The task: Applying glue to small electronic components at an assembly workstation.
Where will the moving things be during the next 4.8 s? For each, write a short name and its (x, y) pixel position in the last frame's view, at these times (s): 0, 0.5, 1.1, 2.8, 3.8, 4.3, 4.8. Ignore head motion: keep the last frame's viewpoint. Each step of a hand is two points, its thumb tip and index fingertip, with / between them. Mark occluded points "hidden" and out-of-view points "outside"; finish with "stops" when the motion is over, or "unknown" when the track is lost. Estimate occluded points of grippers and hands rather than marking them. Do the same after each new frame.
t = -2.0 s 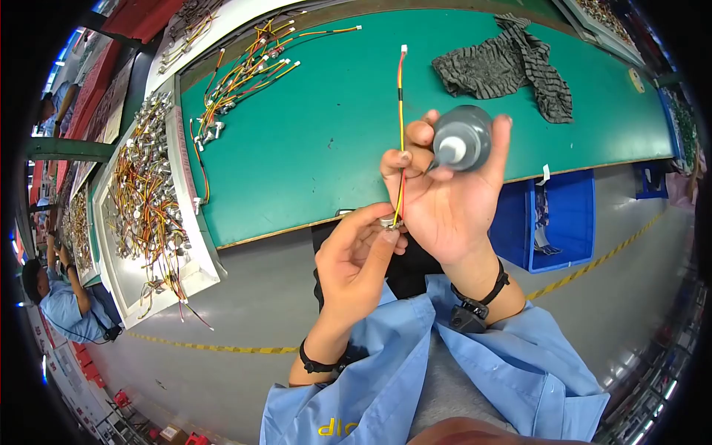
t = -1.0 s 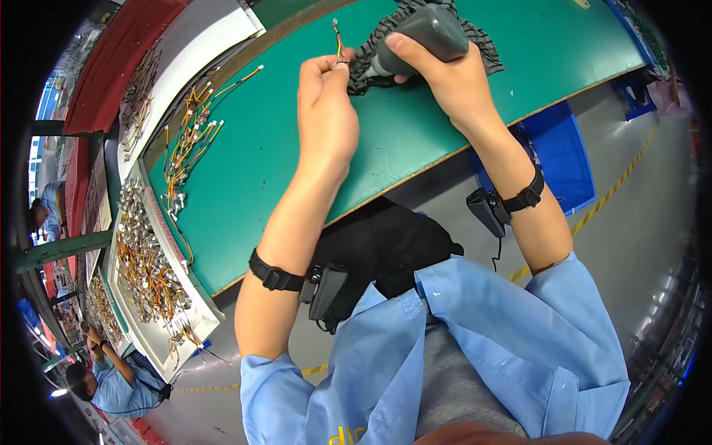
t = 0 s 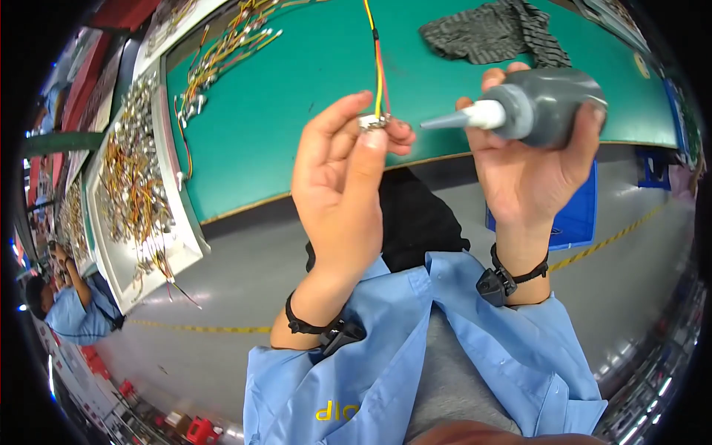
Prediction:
dark glue squeeze bottle: (536, 108) (435, 106) (498, 223) (513, 224) (508, 220) stops
potentiometer with red and yellow wires: (379, 69) (347, 151) (315, 164) (314, 166) (325, 167) (326, 169) (331, 167)
left hand: (375, 132)/(370, 102) (349, 201)/(341, 166) (317, 246)/(309, 198) (346, 246)/(318, 211) (340, 249)/(325, 208) (335, 252)/(324, 209) (328, 254)/(327, 198)
right hand: (603, 111)/(521, 63) (619, 220)/(499, 60) (531, 359)/(519, 150) (549, 349)/(534, 157) (554, 340)/(527, 152) stops

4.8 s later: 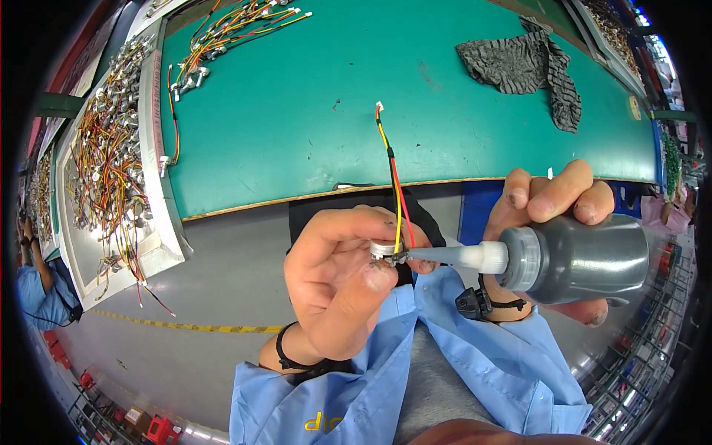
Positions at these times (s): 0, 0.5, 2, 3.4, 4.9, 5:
dark glue squeeze bottle: (565, 259) (566, 259) (566, 257) (581, 224) (582, 80) (583, 83)
potentiometer with red and yellow wires: (395, 181) (396, 182) (413, 180) (453, 181) hidden hidden
left hand: (381, 282)/(386, 217) (379, 275)/(388, 207) (379, 264)/(402, 200) (382, 223)/(439, 191) unknown
right hand: (588, 356)/(595, 210) (587, 355)/(595, 209) (590, 349)/(596, 210) (623, 262)/(586, 177) (611, 97)/(577, 65) (607, 95)/(574, 66)

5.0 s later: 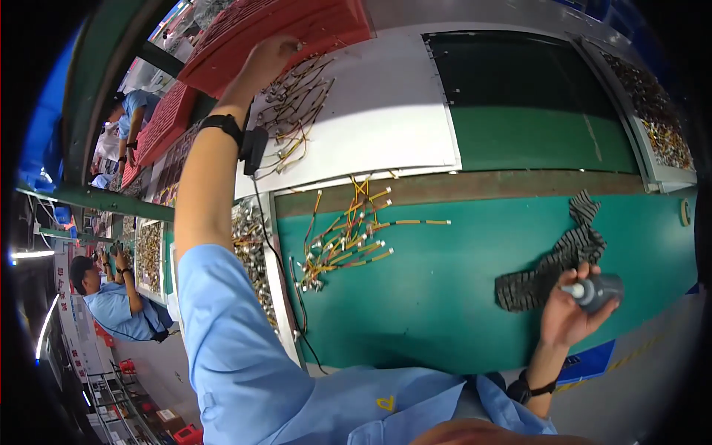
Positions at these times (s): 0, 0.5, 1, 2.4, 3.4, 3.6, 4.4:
dark glue squeeze bottle: (597, 291) (601, 287) (600, 288) (578, 323) (488, 335) (485, 338) (514, 421)
potentiometer with red and yellow wires: (300, 303) (300, 303) (300, 303) (300, 303) (297, 319) (257, 324) (430, 344)
left hand: (291, 47)/(298, 41) (296, 63)/(298, 57) (298, 63)/(299, 57) (316, 276)/(316, 267) (296, 337)/(293, 328) (271, 343)/(268, 331) (423, 393)/(433, 375)
right hand: (615, 303)/(598, 269) (615, 289)/(596, 265) (614, 290)/(596, 268) (599, 324)/(571, 302) (520, 327)/(476, 332) (519, 326)/(474, 332) outside/(526, 401)

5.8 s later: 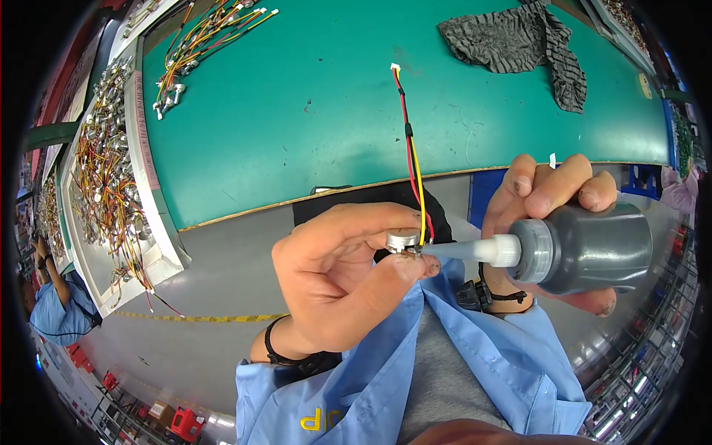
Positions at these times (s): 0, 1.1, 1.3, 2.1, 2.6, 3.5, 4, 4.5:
potentiometer with red and yellow wires: (413, 165) (405, 167) (406, 168) (408, 174) stops
left hand: (403, 261)/(410, 216) (398, 257)/(401, 214) (399, 258)/(403, 215) (385, 266)/(405, 217) (392, 262)/(405, 216) (384, 264)/(407, 221) stops

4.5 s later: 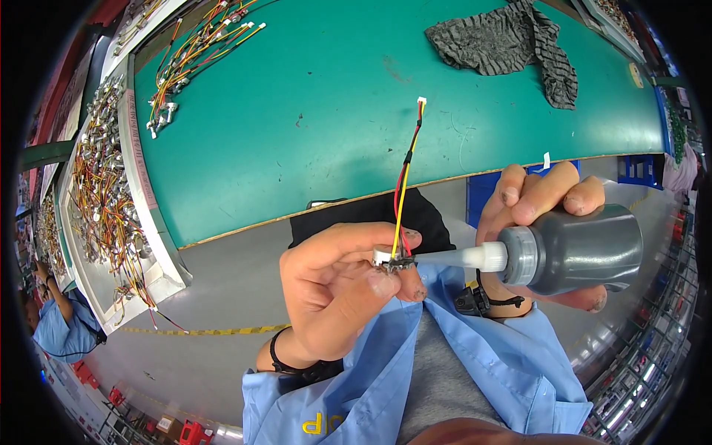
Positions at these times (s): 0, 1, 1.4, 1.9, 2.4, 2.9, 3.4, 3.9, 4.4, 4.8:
dark glue squeeze bottle: (568, 244) (574, 229) (572, 197) (573, 280) (573, 277) (575, 279) (574, 274) (572, 271) (572, 265) (576, 228)
potentiometer with red and yellow wires: (402, 189) (412, 187) (408, 184) (387, 184) (388, 185) (380, 186) (376, 186) (389, 186) (393, 188) (398, 184)
left hand: (383, 277)/(404, 232) (383, 274)/(419, 227) (384, 270)/(414, 227) (397, 294)/(396, 236) (405, 288)/(394, 233) (405, 290)/(390, 238) (405, 291)/(387, 240) (406, 290)/(398, 235) (396, 287)/(400, 235) (386, 281)/(409, 231)

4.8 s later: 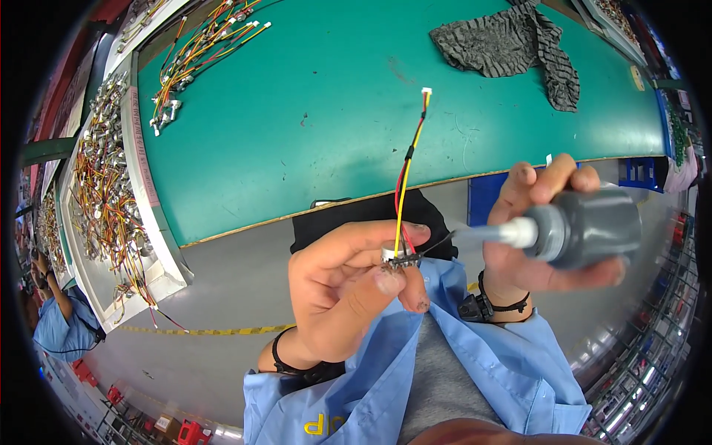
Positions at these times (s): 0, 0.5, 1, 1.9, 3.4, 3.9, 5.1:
dark glue squeeze bottle: (578, 227) (549, 152) (585, 145) (580, 145) (582, 144) (579, 134) (587, 197)
potentiometer with red and yellow wires: (404, 181) (411, 149) outside outside outside hidden hidden
left hand: (391, 278)/(414, 229) (379, 241)/(418, 199) (187, 43)/(209, 11) unknown
right hand: (617, 291)/(584, 174) (584, 156)/(535, 121) (615, 164)/(577, 115) (605, 155)/(575, 121) (608, 156)/(580, 123) (614, 148)/(576, 113) (625, 186)/(590, 176)

